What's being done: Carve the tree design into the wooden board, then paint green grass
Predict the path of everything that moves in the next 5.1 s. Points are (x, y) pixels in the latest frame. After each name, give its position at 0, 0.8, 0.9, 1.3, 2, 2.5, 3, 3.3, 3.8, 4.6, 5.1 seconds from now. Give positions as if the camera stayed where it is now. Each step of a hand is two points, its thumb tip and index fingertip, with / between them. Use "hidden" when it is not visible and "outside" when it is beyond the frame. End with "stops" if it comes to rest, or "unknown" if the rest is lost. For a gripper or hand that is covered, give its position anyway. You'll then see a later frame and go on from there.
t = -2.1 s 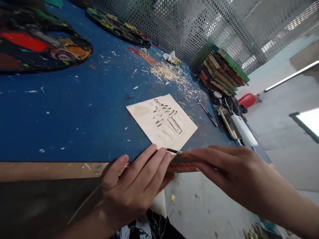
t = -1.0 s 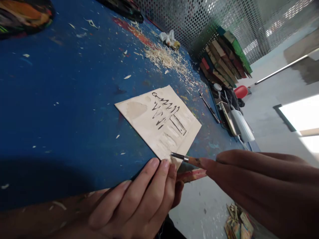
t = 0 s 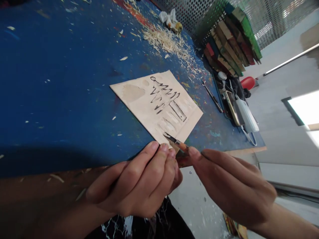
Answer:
wood-handled carving knife: (179, 144) (188, 143) (187, 143) (185, 144) (176, 142) (176, 140) (187, 151) (185, 147) (179, 143) (175, 137) (190, 124)
left hand: (174, 188)/(178, 169) (171, 166)/(172, 153) (170, 166)/(172, 153) (174, 167)/(175, 152) (169, 165)/(174, 155) (169, 163)/(171, 155) (175, 163)/(177, 154) (175, 166)/(176, 155) (174, 165)/(175, 154) (171, 164)/(174, 154) (172, 160)/(175, 155)
right hand: (199, 175)/(187, 153) (214, 159)/(201, 153) (216, 158)/(203, 153) (210, 157)/(205, 159) (199, 164)/(187, 155) (195, 164)/(186, 152) unknown

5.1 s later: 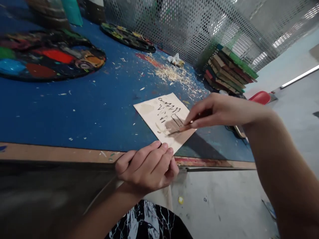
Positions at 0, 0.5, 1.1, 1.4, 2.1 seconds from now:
wooden board with tree drawing: (165, 119) (167, 123) (169, 139) (156, 137) (146, 133)
wood-handled carving knife: (183, 128) (172, 102) (204, 112) (176, 96) (171, 93)
left hand: (171, 156)/(173, 151) (193, 182)/(194, 162) (202, 210)/(194, 161) (176, 181)/(179, 161) (174, 164)/(174, 147)
right hand: (197, 128)/(192, 128) (177, 103)/(177, 108) (201, 126)/(204, 129) (172, 105)/(179, 104) (165, 99)/(164, 103)

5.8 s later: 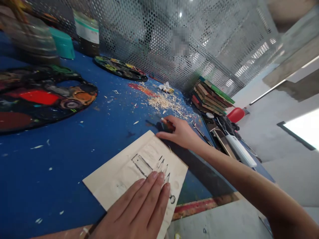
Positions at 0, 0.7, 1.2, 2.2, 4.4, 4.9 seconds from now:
wooden board with tree drawing: (140, 179) (158, 189) (207, 80) (180, 107) (183, 180) (183, 180)
wood-handled carving knife: (166, 123) (173, 122) (211, 113) (206, 113) (229, 147) (229, 147)
left hand: (161, 215)/(170, 189) (161, 208)/(175, 188) (196, 58)/(182, 69) (148, 56)/(146, 60) (216, 95)/(206, 91) unknown
right hand: (160, 132)/(165, 126) (180, 119)/(180, 115) (206, 107)/(202, 107) (190, 112)/(187, 114) unknown

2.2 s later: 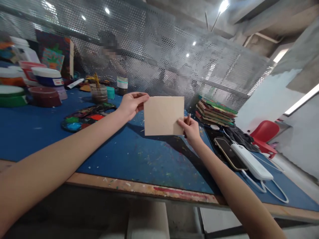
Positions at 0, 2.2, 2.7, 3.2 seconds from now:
wooden board with tree drawing: (164, 116) (163, 161) stops
wood-handled carving knife: (189, 119) (211, 145) stops
left hand: (147, 91)/(147, 93) (188, 106)/(186, 104) unknown

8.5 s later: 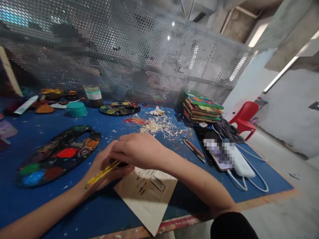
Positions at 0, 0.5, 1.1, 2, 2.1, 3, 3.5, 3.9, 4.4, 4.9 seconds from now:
clear plastic water jar: (120, 165) (121, 162) (124, 163) (121, 158) (120, 158) (115, 157) (111, 154) (120, 160) (121, 160) (121, 155)
yellow paintbrush: (102, 175) (106, 188) (159, 127) (141, 159) (141, 159) (144, 136) (137, 151) (140, 141) (155, 134) (147, 145)
thin yellow paintbrush: (101, 173) (103, 187) (160, 125) (141, 158) (142, 158) (143, 135) (136, 149) (139, 139) (155, 132) (146, 144)
left hand: (132, 163)/(126, 150) (130, 168)/(128, 151) (131, 172)/(128, 151) (129, 168)/(126, 148) (128, 167)/(126, 147) (128, 163)/(120, 146) (124, 159)/(113, 143) (130, 167)/(122, 147) (133, 168)/(124, 147) (132, 164)/(123, 145)
right hand: (107, 157)/(114, 158) (115, 178)/(111, 171) (142, 129)/(141, 129) (126, 157)/(120, 165) (127, 156)/(121, 165) (130, 133)/(131, 137) (125, 149)/(123, 149) (132, 134)/(136, 140) (141, 134)/(141, 141) (130, 148)/(127, 153)

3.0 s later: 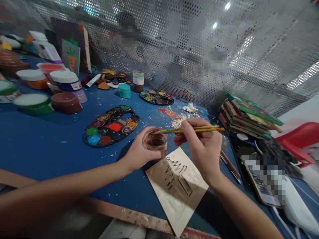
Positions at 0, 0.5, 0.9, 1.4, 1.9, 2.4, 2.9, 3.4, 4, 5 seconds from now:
clear plastic water jar: (155, 141) (152, 136) (158, 145) (159, 145) (158, 140) (159, 140) (158, 138) (157, 135) hidden (154, 126)
yellow paintbrush: (192, 130) (183, 144) (186, 134) (210, 132) (198, 141) (188, 129) (211, 119) (231, 109) (239, 124) (226, 168)
thin yellow paintbrush: (190, 129) (182, 142) (185, 132) (209, 130) (197, 140) (187, 137) (176, 135) (174, 134) hidden (170, 118)
left hand: (169, 152)/(161, 132) (164, 146)/(155, 127) (168, 156)/(163, 134) (170, 157)/(165, 134) (170, 153)/(162, 132) (171, 153)/(163, 132) (172, 150)/(164, 131) (170, 145)/(161, 126) unknown
right hand: (184, 123)/(182, 128) (175, 139)/(174, 138) (186, 125)/(187, 133) (202, 129)/(198, 136) (185, 140)/(181, 144) (181, 142)/(179, 134) (222, 113)/(204, 121) (236, 107)/(222, 107) (228, 138)/(214, 140) (246, 206)/(228, 191)

